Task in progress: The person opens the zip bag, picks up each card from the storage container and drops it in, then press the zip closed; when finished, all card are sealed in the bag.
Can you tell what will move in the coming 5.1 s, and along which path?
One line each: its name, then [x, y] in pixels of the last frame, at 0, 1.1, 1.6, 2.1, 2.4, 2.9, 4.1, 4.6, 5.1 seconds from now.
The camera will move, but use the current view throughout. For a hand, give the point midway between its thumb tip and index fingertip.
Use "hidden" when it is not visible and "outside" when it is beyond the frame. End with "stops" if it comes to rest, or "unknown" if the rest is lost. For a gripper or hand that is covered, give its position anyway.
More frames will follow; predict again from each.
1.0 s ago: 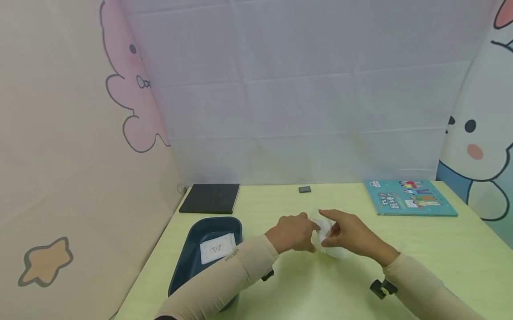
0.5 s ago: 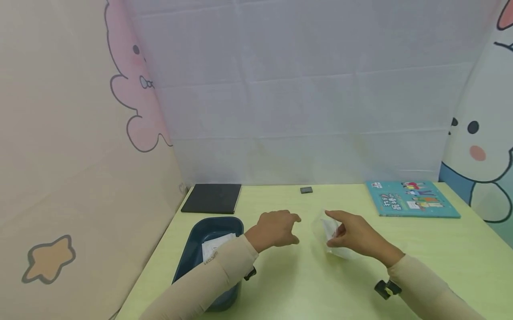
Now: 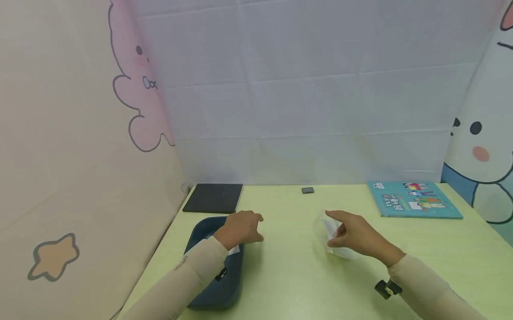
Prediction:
white paper card: [231, 249] [231, 249] [231, 249] [228, 239] [228, 238] [230, 240] [228, 221] [264, 223] [295, 226]
left hand: [262, 230] [225, 248] [224, 249] [224, 246] [224, 243] [224, 246] [224, 229] [263, 230] [292, 236]

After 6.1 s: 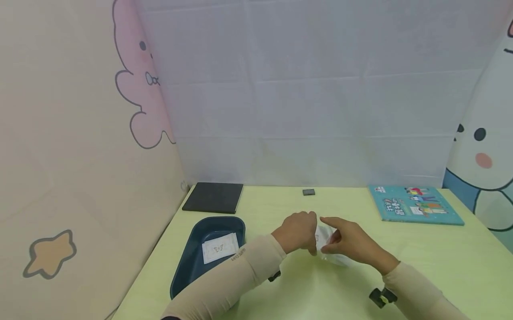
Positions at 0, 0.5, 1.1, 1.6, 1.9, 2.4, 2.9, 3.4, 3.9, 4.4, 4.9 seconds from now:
white paper card: [220, 248] [220, 248] [220, 248] [220, 248] [220, 248] [220, 248] [220, 248] [220, 248] [238, 242] [235, 242] [233, 244]
left hand: [311, 245] [312, 240] [319, 246] [290, 235] [272, 230] [241, 231] [230, 242] [226, 251] [221, 252] stops
right hand: [320, 234] [324, 232] [323, 232] [324, 232] [325, 232] [327, 233] stops

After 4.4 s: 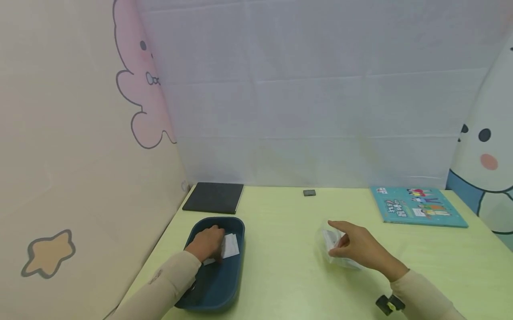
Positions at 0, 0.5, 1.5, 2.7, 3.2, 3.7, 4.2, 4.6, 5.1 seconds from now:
white paper card: [228, 246] [225, 246] [232, 226] [305, 239] [314, 244] [319, 244] [321, 238] [320, 238] [327, 236]
left hand: [220, 250] [218, 252] [230, 229] [297, 242] [301, 249] [306, 252] [310, 245] [310, 247] [320, 248]

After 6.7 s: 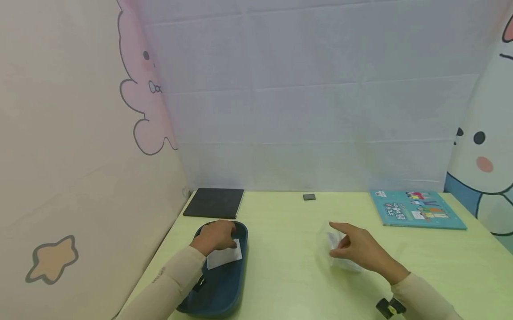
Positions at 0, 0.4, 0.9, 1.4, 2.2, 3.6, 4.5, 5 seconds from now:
white paper card: [224, 255] [224, 255] [224, 255] [224, 255] [232, 248] [232, 245] [231, 231] [261, 234]
left hand: [235, 240] [226, 254] [222, 257] [222, 256] [224, 252] [222, 245] [224, 235] [254, 238]

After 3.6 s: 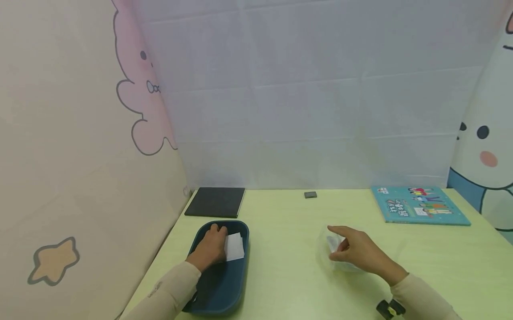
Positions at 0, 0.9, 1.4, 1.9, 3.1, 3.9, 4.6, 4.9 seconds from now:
white paper card: [232, 247] [231, 232] [262, 235] [300, 236] [321, 243] [330, 241] hidden hidden
left hand: [223, 245] [225, 235] [255, 238] [291, 240] [310, 249] [319, 251] [270, 236] [252, 234]

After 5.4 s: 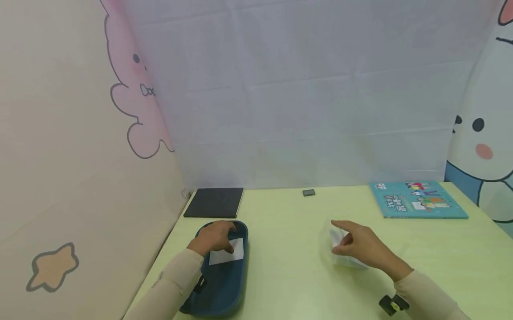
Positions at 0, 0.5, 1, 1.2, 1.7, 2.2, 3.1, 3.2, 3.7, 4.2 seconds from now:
left hand: [234, 242] [224, 254] [224, 252] [224, 251] [225, 251] [223, 246] [223, 257] stops

